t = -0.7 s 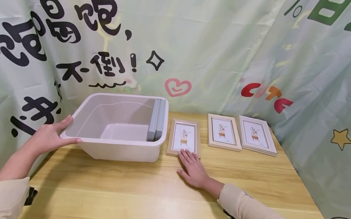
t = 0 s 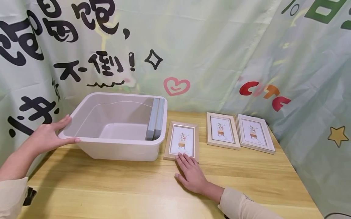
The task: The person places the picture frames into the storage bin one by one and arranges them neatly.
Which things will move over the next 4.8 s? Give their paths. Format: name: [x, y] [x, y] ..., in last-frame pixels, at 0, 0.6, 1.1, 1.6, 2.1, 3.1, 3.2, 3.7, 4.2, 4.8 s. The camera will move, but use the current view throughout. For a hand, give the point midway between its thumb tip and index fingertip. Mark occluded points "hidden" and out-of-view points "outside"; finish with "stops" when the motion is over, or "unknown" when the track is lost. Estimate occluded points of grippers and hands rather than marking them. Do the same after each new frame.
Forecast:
tan wooden picture frame: [182, 141] [181, 145] [181, 146] [181, 146] [181, 146] [180, 149] [181, 149] [182, 151] [185, 150] [194, 143]
right hand: [179, 166] [177, 170] [185, 142] [191, 129] [194, 129] [195, 134] [195, 134] [199, 136] [205, 135] [210, 123]

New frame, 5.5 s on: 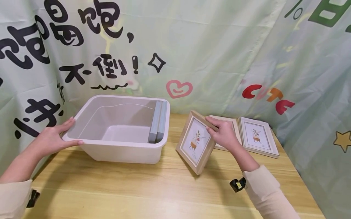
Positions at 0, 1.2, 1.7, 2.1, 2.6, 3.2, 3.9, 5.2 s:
tan wooden picture frame: [196, 141] [193, 122] [190, 111] [189, 108] [183, 93] [172, 82] [149, 92] [138, 112]
right hand: [210, 122] [202, 110] [202, 98] [201, 93] [198, 75] [191, 56] [164, 71] [143, 103]

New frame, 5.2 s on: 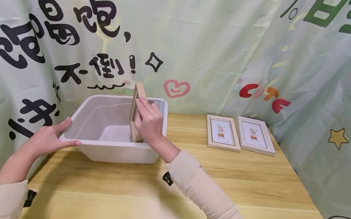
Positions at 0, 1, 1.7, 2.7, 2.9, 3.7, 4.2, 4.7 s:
tan wooden picture frame: [136, 112] [145, 111] [147, 115] [146, 122] stops
right hand: [141, 103] [141, 114] [144, 117] [157, 118] [167, 118] [191, 130] [202, 141] [211, 146]

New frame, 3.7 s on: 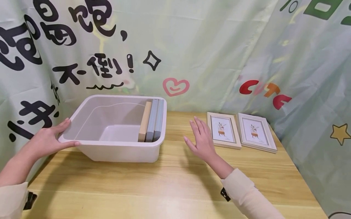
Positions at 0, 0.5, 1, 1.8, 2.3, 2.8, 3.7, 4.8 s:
cream wooden picture frame: [223, 130] [223, 130] [223, 130] [222, 130] [222, 130] [221, 130] [214, 135] [208, 138]
right hand: [190, 129] [201, 139] [211, 144] [216, 149] [220, 151] [218, 152] [208, 155] [196, 159]

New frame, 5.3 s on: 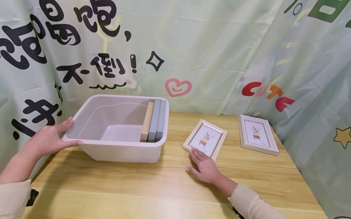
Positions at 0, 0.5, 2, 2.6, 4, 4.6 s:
cream wooden picture frame: [205, 140] [202, 141] [199, 146] stops
right hand: [193, 161] [187, 162] [177, 156] [192, 144] [221, 139] [222, 142]

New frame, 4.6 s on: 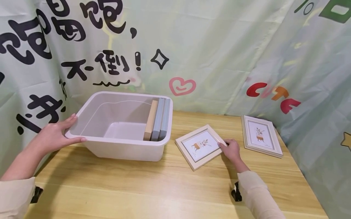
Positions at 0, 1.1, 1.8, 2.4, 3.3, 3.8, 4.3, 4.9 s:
cream wooden picture frame: [200, 146] [202, 143] [204, 137] [205, 129] [198, 113] [192, 102] [185, 87] [154, 77]
right hand: [225, 143] [226, 132] [227, 120] [222, 111] [212, 94] [208, 82] [199, 65] [172, 53]

